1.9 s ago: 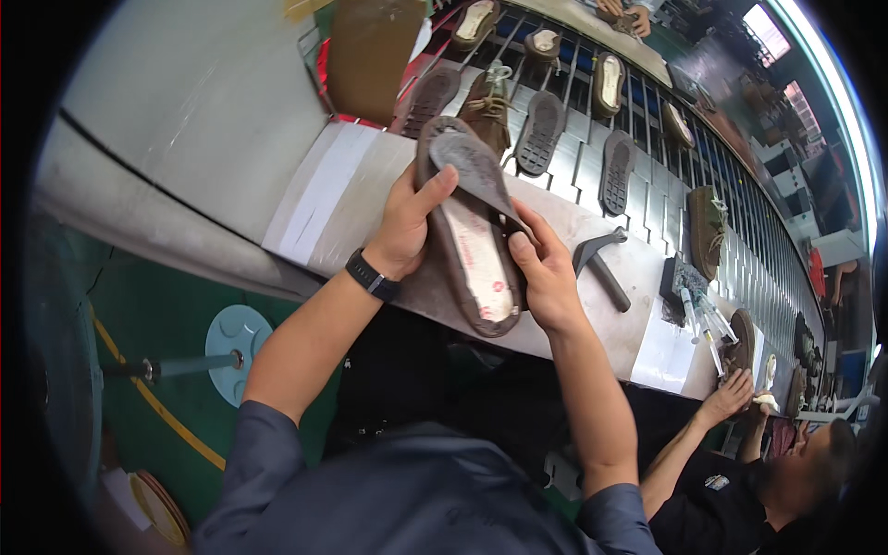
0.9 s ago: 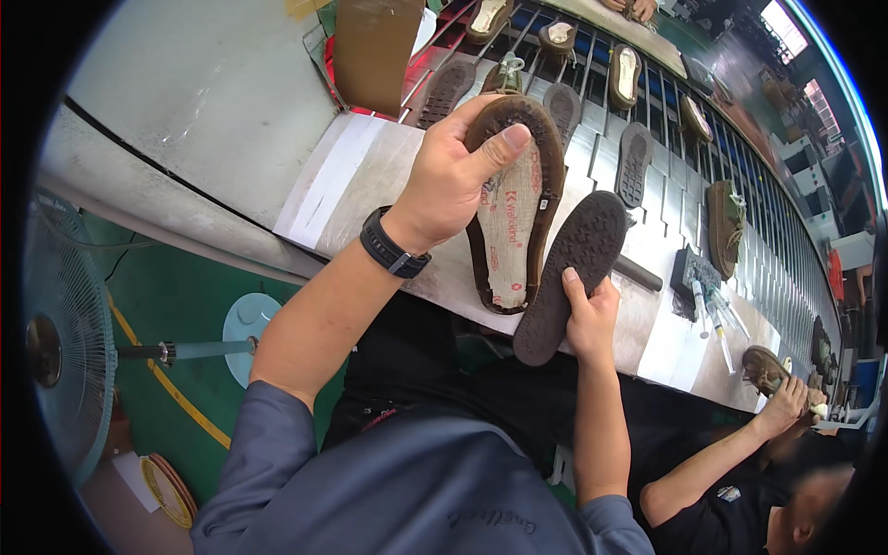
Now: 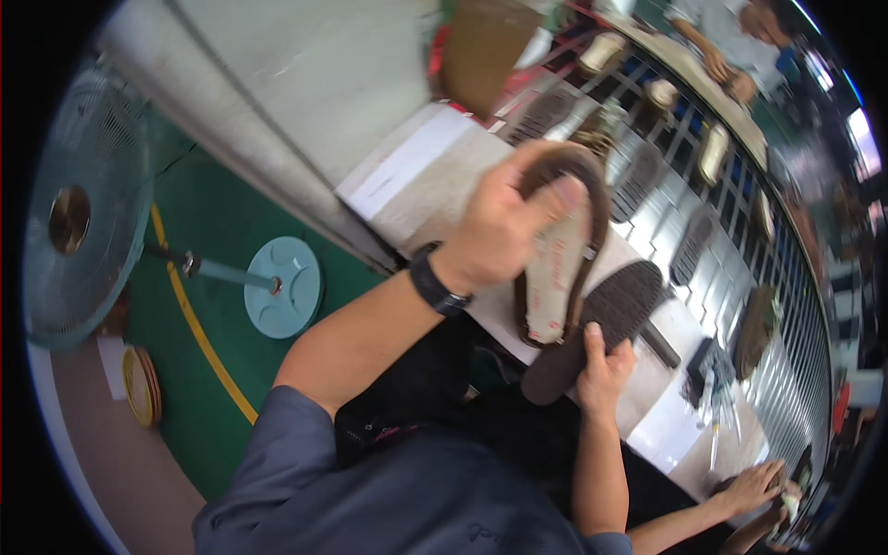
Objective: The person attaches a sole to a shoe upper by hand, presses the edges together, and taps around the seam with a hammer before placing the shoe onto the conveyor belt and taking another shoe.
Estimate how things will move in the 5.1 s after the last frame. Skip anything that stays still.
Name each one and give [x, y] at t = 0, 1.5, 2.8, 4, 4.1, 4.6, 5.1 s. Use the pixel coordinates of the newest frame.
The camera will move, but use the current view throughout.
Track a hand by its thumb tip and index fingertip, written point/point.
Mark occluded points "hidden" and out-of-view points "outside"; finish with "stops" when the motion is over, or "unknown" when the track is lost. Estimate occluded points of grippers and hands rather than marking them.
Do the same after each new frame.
brown suede shoe upper: [558, 250] [291, 246] [650, 235] [638, 258] [639, 258] [625, 254] [607, 275]
dark brown rubber sole: [594, 330] hidden [610, 310] [614, 313] [614, 313] [606, 321] [656, 297]
left hand: [576, 180]/[586, 153] [611, 304]/[608, 244] [656, 211]/[680, 219] [619, 355]/[669, 261] [620, 355]/[668, 263] [652, 264]/[665, 267] [687, 176]/[709, 206]
right hand: [591, 324]/[595, 310] [624, 303]/[627, 291] [609, 341]/[600, 305] [602, 340]/[585, 319] [600, 341]/[584, 320] [593, 340]/[577, 319] [691, 277]/[656, 256]

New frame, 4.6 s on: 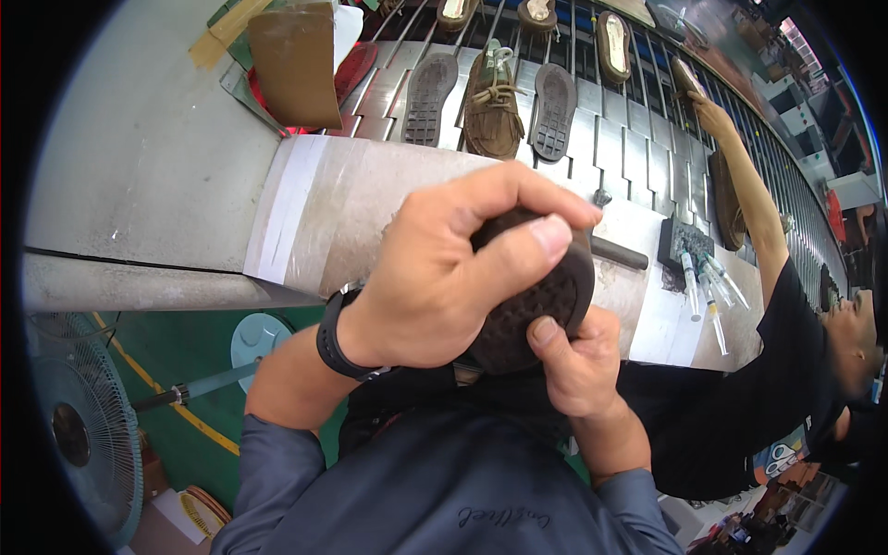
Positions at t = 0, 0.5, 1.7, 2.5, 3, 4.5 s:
brown suede shoe upper: [516, 222] [525, 229] [521, 232] [455, 285] [430, 276] [471, 251]
dark brown rubber sole: [534, 298] [590, 224] [580, 226] [440, 331] [411, 322] [468, 300]
left hand: [550, 223]/[575, 206] [560, 81]/[603, 99] [588, 172]/[595, 101] [394, 343]/[423, 249] [352, 275]/[382, 249] [443, 302]/[433, 268]
right hand: [534, 317]/[510, 299] [620, 184]/[571, 177] [597, 208]/[573, 189] [458, 339]/[475, 336] [434, 329]/[452, 319] [479, 293]/[485, 278]

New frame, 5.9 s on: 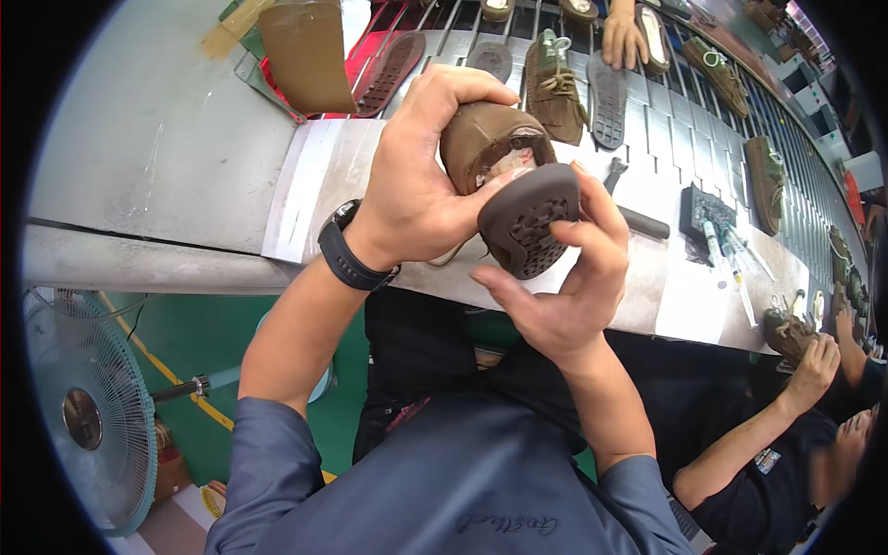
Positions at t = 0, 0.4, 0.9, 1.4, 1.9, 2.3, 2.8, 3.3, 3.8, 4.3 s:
brown suede shoe upper: [493, 144] [520, 164] [526, 175] [527, 179] [517, 176] [516, 174] [508, 180] [505, 210] [508, 211] [514, 208]
dark brown rubber sole: [530, 222] [553, 204] [562, 208] [558, 204] [565, 150] [560, 143] [548, 149] [534, 184] stops
left hand: [527, 173]/[510, 91] [560, 279]/[548, 101] [577, 272]/[562, 112] [582, 258]/[568, 117] [552, 46]/[565, 58] [542, 34]/[551, 55] [513, 28]/[524, 55] [487, 85]/[491, 126] [505, 91]/[501, 121] [499, 88]/[504, 115]
right hand: [491, 250]/[570, 213] [513, 237]/[573, 191] [522, 240]/[569, 188] [525, 239]/[571, 187] [552, 176]/[571, 90] [550, 161]/[546, 88] [543, 168]/[527, 95] [528, 203]/[519, 145] [532, 203]/[521, 149] [533, 220]/[534, 164]

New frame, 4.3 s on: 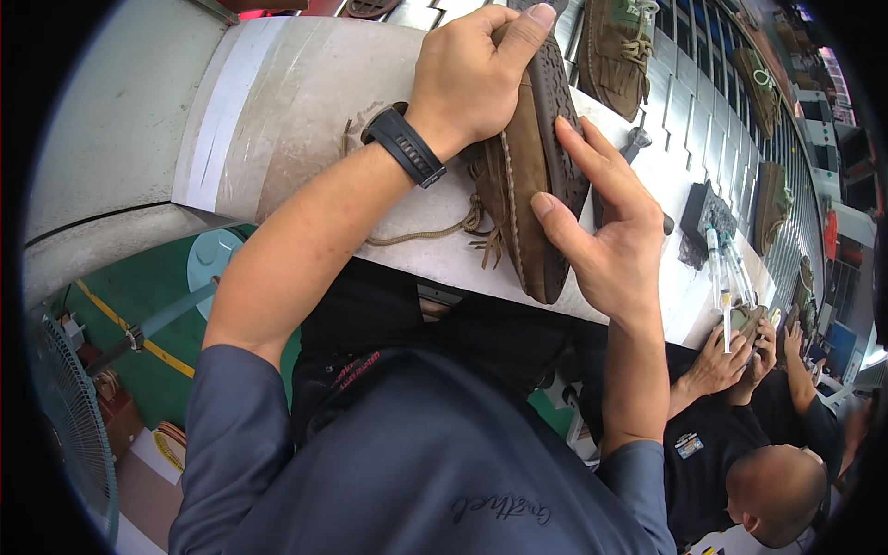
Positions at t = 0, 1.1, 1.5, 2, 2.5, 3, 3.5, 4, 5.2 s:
brown suede shoe upper: [522, 173] [522, 176] [523, 174] [522, 167] [599, 156] [591, 233] [393, 247] [423, 233] [467, 226]
dark brown rubber sole: [561, 155] [559, 161] [562, 165] [562, 166] [591, 236] [558, 297] [393, 304] [427, 268] [462, 262]
left hand: [546, 10]/[533, 43] [545, 10]/[523, 49] [545, 9]/[521, 50] [561, 12]/[534, 39] [620, 270]/[680, 87] [568, 294]/[624, 213] [371, 328]/[311, 243] [423, 285]/[395, 212] [445, 258]/[438, 221]
right hand: [544, 197]/[563, 123] [548, 221]/[561, 147] [561, 215]/[573, 143] [545, 150]/[595, 84] [615, 236]/[666, 186] [564, 277]/[635, 248] [428, 289]/[455, 252] [444, 269]/[445, 263] [492, 246]/[510, 250]

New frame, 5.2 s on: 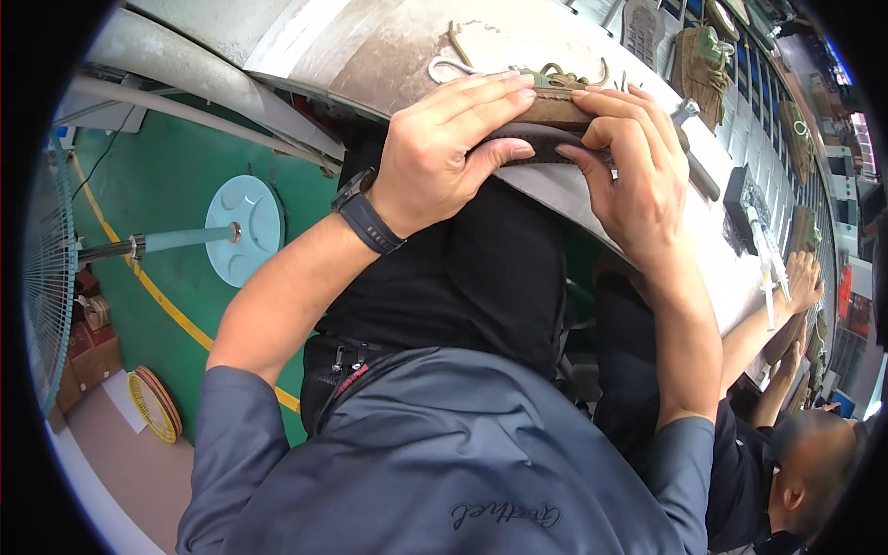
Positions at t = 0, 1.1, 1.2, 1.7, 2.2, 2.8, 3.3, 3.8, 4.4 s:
brown suede shoe upper: [555, 105] [588, 110] [592, 108] [588, 113] [595, 115] [596, 118] [596, 122] [602, 108] [600, 118]
dark brown rubber sole: [544, 143] [607, 132] [610, 129] [607, 132] [617, 132] [610, 137] [610, 142] [612, 131] [626, 128]
left hand: [525, 141]/[532, 90] [578, 166]/[600, 59] [576, 168]/[601, 59] [576, 164]/[597, 54] [577, 163]/[595, 57] [579, 162]/[598, 58] [583, 162]/[597, 58] [615, 225]/[597, 56] [601, 195]/[612, 69]
right hand: [571, 139]/[594, 129] [707, 50]/[628, 39] [710, 52]/[627, 41] [618, 14]/[619, 49] [623, 31]/[624, 35] [629, 45]/[634, 36] [617, 62]/[642, 42] [641, 53]/[645, 39] [687, 118]/[694, 88]

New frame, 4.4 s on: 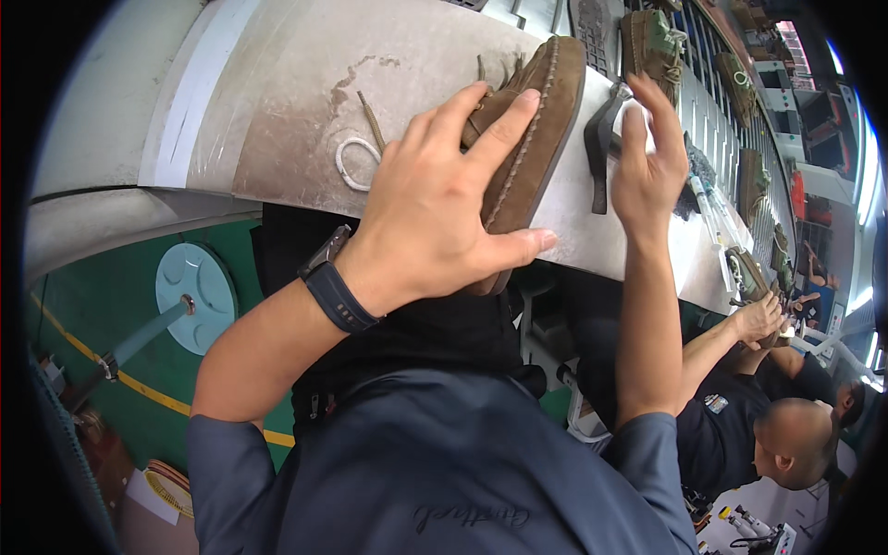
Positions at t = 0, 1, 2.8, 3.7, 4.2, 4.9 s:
brown suede shoe upper: [527, 153] [529, 145] [532, 148] [536, 142] [548, 143] [566, 151]
dark brown rubber sole: [558, 160] [559, 164] [558, 164] [562, 168] [575, 158] [602, 153]
black cobbler's hammer: [604, 139] [668, 174] [647, 286] [667, 196] [681, 203] [726, 143]
left hand: [539, 233]/[535, 92] [527, 216]/[543, 96] [529, 152]/[539, 96] [533, 154]/[541, 92] [549, 161]/[555, 96] [588, 170]/[581, 46]
right hand: [622, 113]/[627, 76] [620, 156]/[618, 128] [591, 264]/[604, 224] [604, 172]/[610, 140] [616, 182]/[615, 152] [693, 106]/[678, 95]

